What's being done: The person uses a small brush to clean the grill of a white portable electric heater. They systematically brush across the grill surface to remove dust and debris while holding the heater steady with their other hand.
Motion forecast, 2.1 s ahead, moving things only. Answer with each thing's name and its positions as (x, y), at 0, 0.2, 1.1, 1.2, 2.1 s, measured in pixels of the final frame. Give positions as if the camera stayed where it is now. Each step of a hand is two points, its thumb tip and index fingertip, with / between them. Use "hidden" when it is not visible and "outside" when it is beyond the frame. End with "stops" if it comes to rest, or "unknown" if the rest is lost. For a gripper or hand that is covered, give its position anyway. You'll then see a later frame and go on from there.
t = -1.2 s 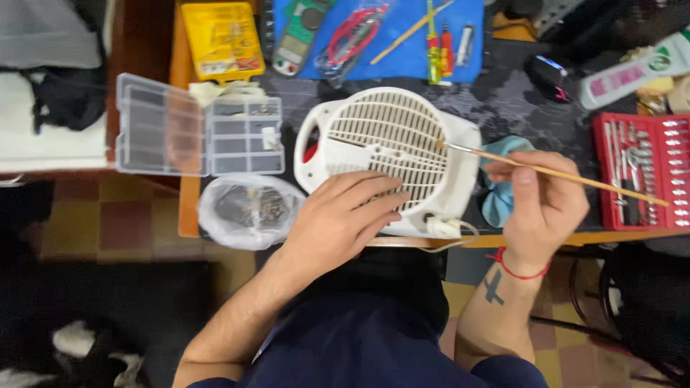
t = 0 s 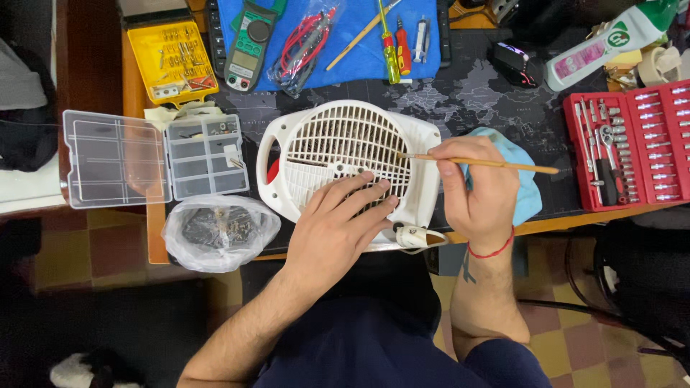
small wooden-handled paintbrush: (478, 163) (477, 154) (484, 104) (495, 105) (452, 144)
right hand: (448, 156)/(438, 153) (444, 154)/(427, 153) (470, 113)/(449, 121) (479, 113)/(459, 117) (425, 146)/(417, 149)

